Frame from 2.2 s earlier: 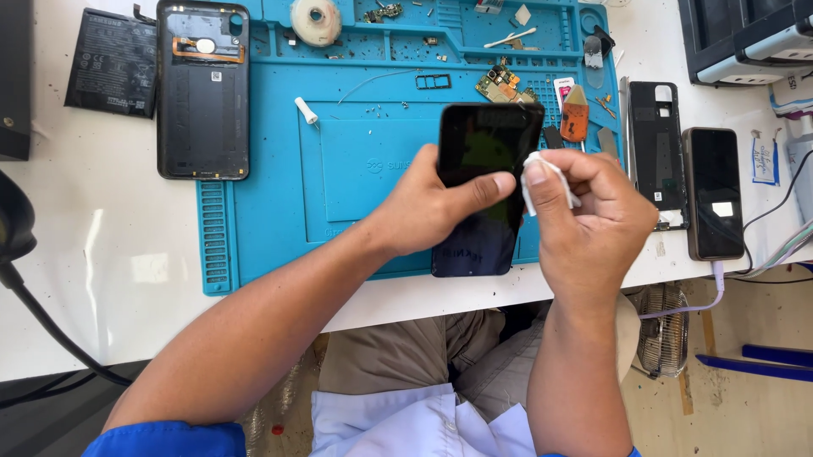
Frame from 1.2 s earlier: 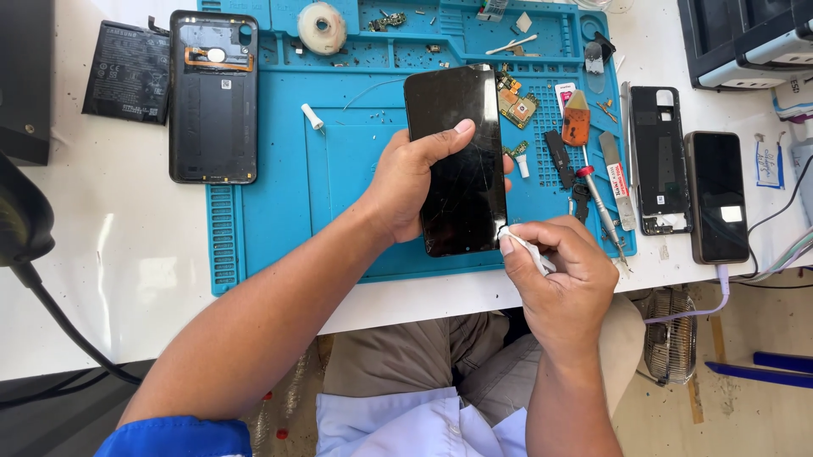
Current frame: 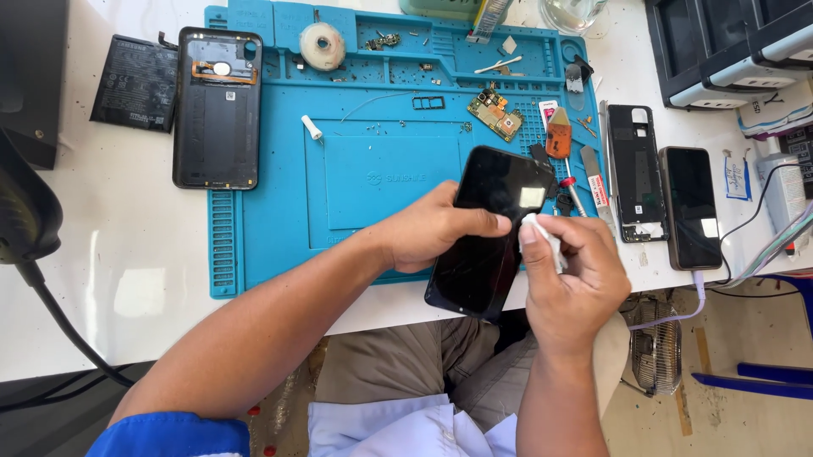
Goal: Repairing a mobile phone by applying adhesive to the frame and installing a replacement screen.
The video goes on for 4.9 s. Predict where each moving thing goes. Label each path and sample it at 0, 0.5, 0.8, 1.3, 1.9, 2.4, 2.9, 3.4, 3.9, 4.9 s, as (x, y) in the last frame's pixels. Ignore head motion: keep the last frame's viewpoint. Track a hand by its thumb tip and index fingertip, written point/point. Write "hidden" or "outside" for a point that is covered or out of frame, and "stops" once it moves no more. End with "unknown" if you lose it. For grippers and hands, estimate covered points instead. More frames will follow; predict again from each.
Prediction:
black phone with cracked screen: (489, 234) (485, 224) (484, 223) (473, 214) (486, 224) (474, 200) (459, 172) stops
crumpled white tissue: (542, 237) (538, 230) (535, 237) (546, 216) (557, 196) (528, 214) (537, 248) (527, 224) (540, 209) (589, 123)
left hand: (512, 227)/(513, 225) (505, 216)/(504, 219) (506, 213)/(503, 215) (496, 206)/(488, 202) (510, 214)/(500, 208) (492, 178)/(485, 186) (467, 148)/(476, 142) (452, 150)/(494, 140) (458, 143)/(500, 150) (463, 148)/(498, 146)
right hand: (526, 222)/(541, 218) (519, 216)/(532, 211) (514, 222)/(525, 217) (514, 203)/(523, 196) (527, 183)/(536, 177) (504, 202)/(511, 196) (507, 236)/(515, 227) (529, 227)/(542, 222) (534, 218)/(551, 198) (594, 132)/(600, 117)

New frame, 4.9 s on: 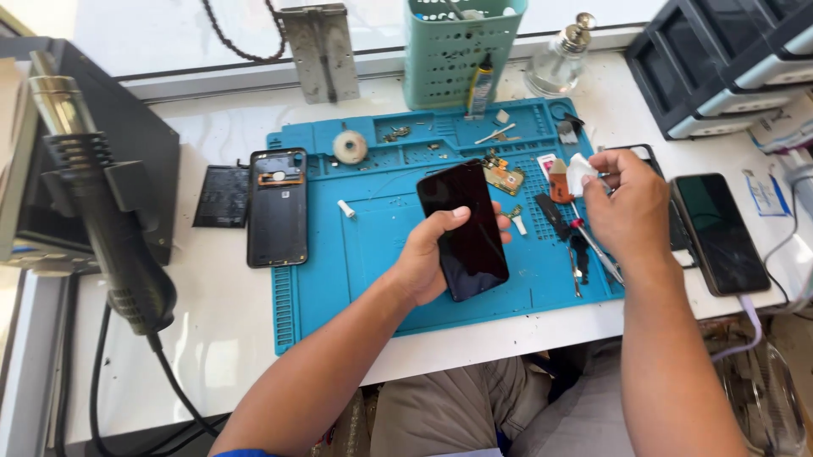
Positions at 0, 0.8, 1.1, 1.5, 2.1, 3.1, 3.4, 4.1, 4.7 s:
black phone with cracked screen: (464, 231) (468, 228) (469, 229) (469, 231) (479, 229) (481, 233) (482, 233) (484, 235) (471, 241)
crumpled white tissue: (581, 174) (547, 158) stops
left hand: (464, 214)/(498, 206) (462, 210)/(488, 191) (464, 213)/(486, 192) (467, 218)/(488, 196) (475, 221)/(500, 199) (473, 225)/(503, 200) (476, 230)/(505, 201) (473, 221)/(506, 203) (438, 197)/(512, 221)
right hand: (591, 179)/(593, 166) (474, 301)/(524, 223) (463, 293)/(513, 222) (453, 293)/(507, 226) (460, 295)/(502, 231) (463, 301)/(502, 240) (460, 303)/(505, 243) (460, 306)/(508, 243) (495, 297)/(524, 259)

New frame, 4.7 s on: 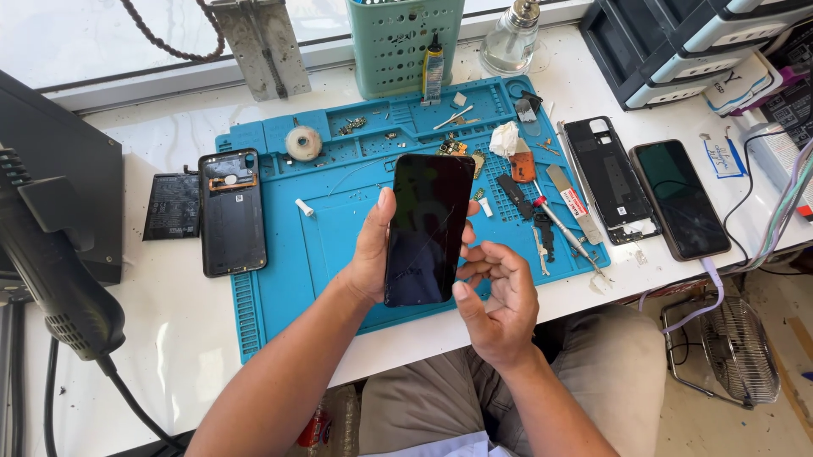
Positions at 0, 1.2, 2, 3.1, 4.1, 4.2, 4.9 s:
left hand: (388, 188)/(467, 206) (401, 191)/(466, 207) (401, 188)/(470, 199) (409, 181)/(475, 209) (410, 183)/(449, 184) (414, 185)/(447, 186) (411, 189)/(468, 194)
right hand: (458, 285)/(485, 244) (452, 283)/(478, 248) (452, 287)/(479, 248) (457, 283)/(483, 244) (473, 287)/(490, 256) (471, 287)/(488, 255) (459, 291)/(477, 258)

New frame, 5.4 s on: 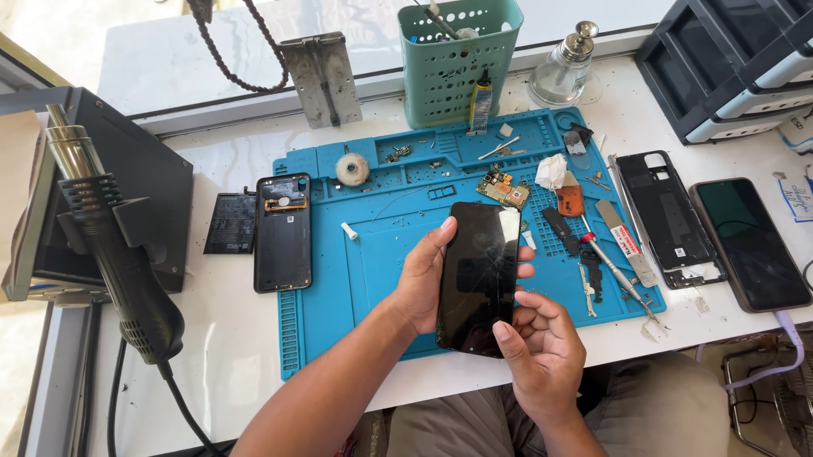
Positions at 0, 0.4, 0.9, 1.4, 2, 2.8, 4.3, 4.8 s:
left hand: (453, 218)/(516, 231) (451, 216)/(517, 231) (465, 226)/(495, 231) (481, 227)/(504, 235) (482, 233)/(496, 233) (460, 251)/(459, 218) (454, 238)/(430, 261) (449, 238)/(429, 262)
right hand: (501, 327)/(518, 296) (503, 324)/(517, 297) (541, 313)/(548, 284) (542, 312)/(547, 295) (503, 322)/(510, 292) (517, 327)/(515, 303) (512, 324)/(510, 296) (515, 325)/(512, 296)

